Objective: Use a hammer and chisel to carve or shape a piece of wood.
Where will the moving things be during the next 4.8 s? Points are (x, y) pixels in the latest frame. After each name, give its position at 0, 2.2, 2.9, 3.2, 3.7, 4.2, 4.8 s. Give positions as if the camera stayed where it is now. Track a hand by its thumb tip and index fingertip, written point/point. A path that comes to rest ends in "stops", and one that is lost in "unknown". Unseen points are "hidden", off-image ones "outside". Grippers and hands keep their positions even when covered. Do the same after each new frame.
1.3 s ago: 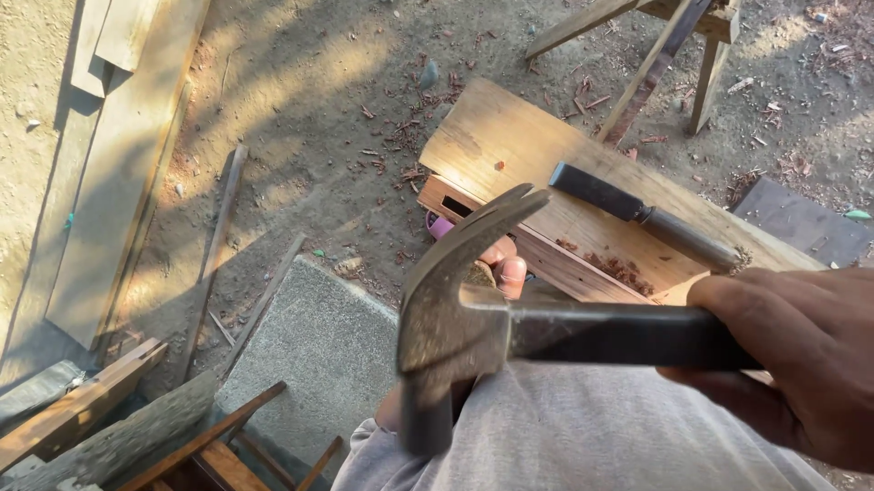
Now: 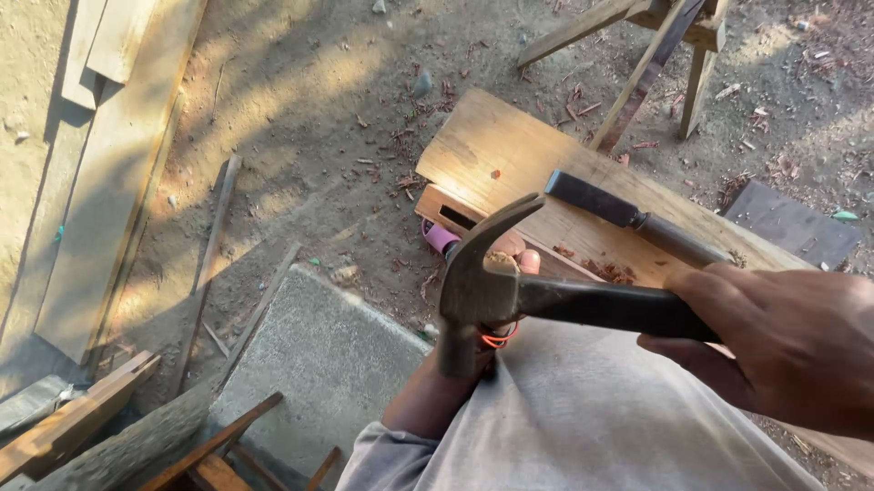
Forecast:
claw hammer with black handle: (560, 300) (677, 288) (592, 302) (600, 317) (577, 282) (583, 288) (591, 279)
chisel with frayed wooden handle end: (500, 265) (488, 282) (526, 259) (525, 260) (524, 260) hidden hidden
left hand: (519, 255)/(511, 251) (546, 286)/(543, 255) (556, 232)/(551, 210) (562, 262)/(558, 232) (548, 245)/(532, 249) (542, 243)/(539, 241) (515, 234)/(553, 242)
right hand: (664, 352)/(672, 306) (806, 338)/(817, 314) (689, 333)/(679, 287) (684, 334)/(681, 279) (663, 324)/(671, 283) (651, 325)/(656, 282) (653, 314)/(660, 268)

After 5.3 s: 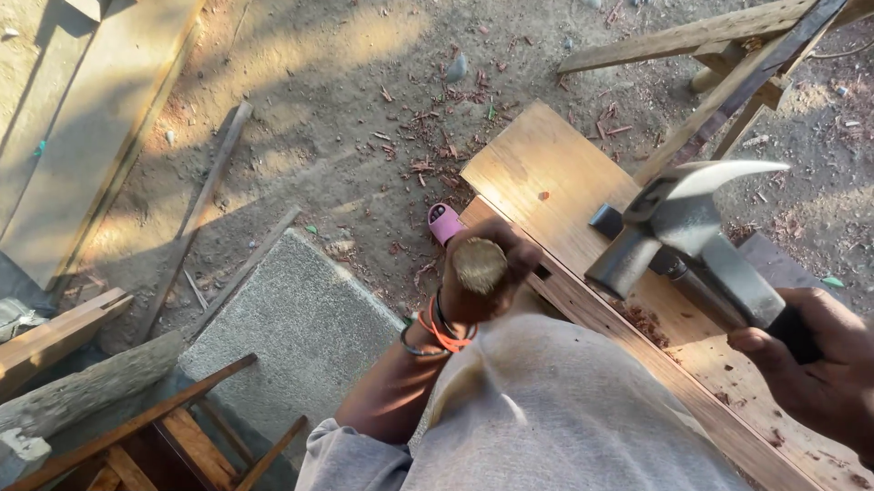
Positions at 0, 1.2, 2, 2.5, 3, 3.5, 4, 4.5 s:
claw hammer with black handle: (724, 266) (650, 348) hidden hidden hidden (623, 352) (667, 384) (651, 361)
chisel with frayed wooden handle end: (479, 265) (546, 305) (512, 273) (538, 322) (541, 347) (516, 309) (503, 344) (484, 333)
left hand: (536, 250)/(520, 259) (583, 299)/(600, 289) (542, 285)/(541, 251) (597, 316)/(556, 299) (596, 359)/(584, 328) (567, 315)/(568, 310) (567, 339)/(553, 329) (554, 324)/(535, 313)
right hand: (734, 333)/(751, 307) (705, 395)/(715, 347) unknown

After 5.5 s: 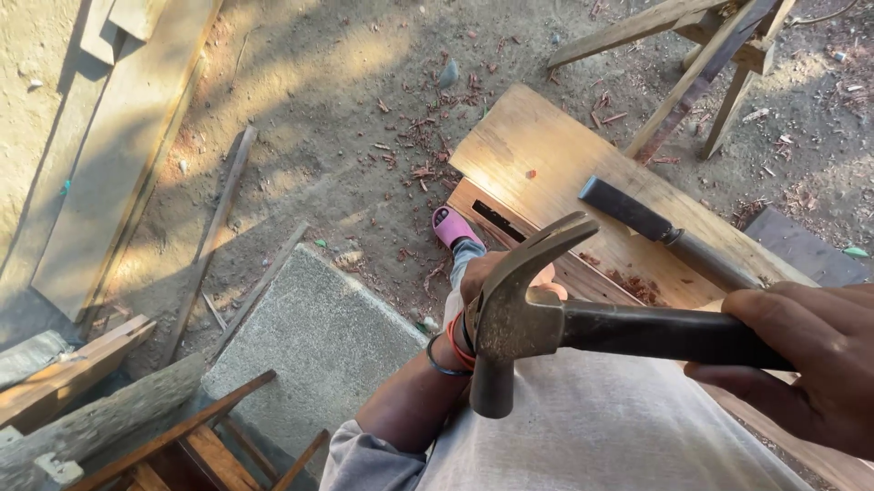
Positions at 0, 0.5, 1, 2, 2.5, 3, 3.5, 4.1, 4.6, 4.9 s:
claw hammer with black handle: (608, 329) (624, 350) (613, 339) (586, 306) (605, 339) (594, 326) (591, 285) (601, 307) (586, 272) (576, 285)
chisel with frayed wooden handle end: (475, 311) (473, 303) (481, 290) hidden hidden (486, 281) hidden hidden hidden hidden
left hand: (565, 290)/(550, 284) (537, 298)/(536, 284) (533, 277)/(531, 275) (552, 272)/(539, 263) (535, 278)/(533, 268) (529, 284)/(531, 263) (528, 279)/(526, 248) (511, 256)/(520, 239) (521, 242)/(530, 242) (516, 262)/(529, 235)
right hand: (705, 373)/(717, 314) (706, 378)/(722, 322) (695, 378)/(713, 322) (665, 363)/(686, 310) (667, 372)/(684, 320) (660, 377)/(681, 330) (660, 357)/(674, 309) (646, 359)/(673, 310) (637, 336)/(661, 303) (631, 346)/(660, 311)

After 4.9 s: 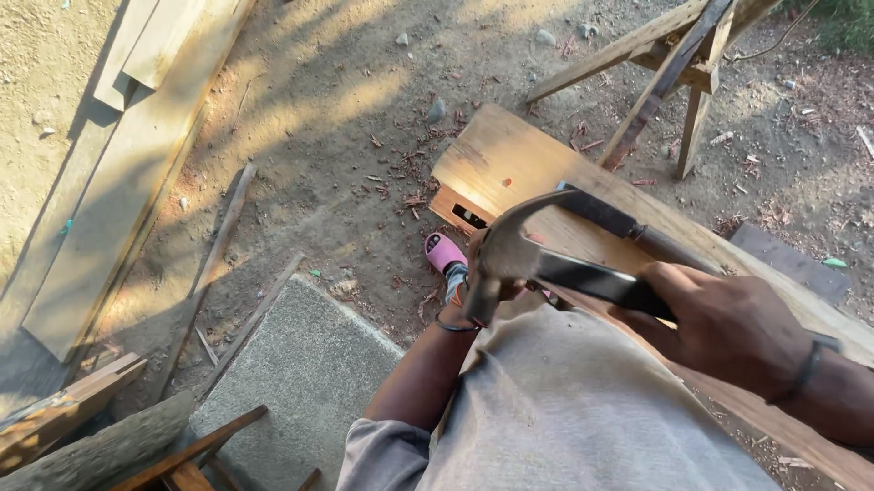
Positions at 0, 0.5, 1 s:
claw hammer with black handle: (567, 271) (612, 255) (739, 299)
chisel with frayed wooden handle end: hidden (488, 252) (433, 216)
left hand: (510, 259)/(522, 237) (511, 251)/(528, 233) (465, 200)/(464, 229)
right hand: (622, 324)/(646, 291) (648, 322)/(672, 281) (751, 358)/(776, 357)

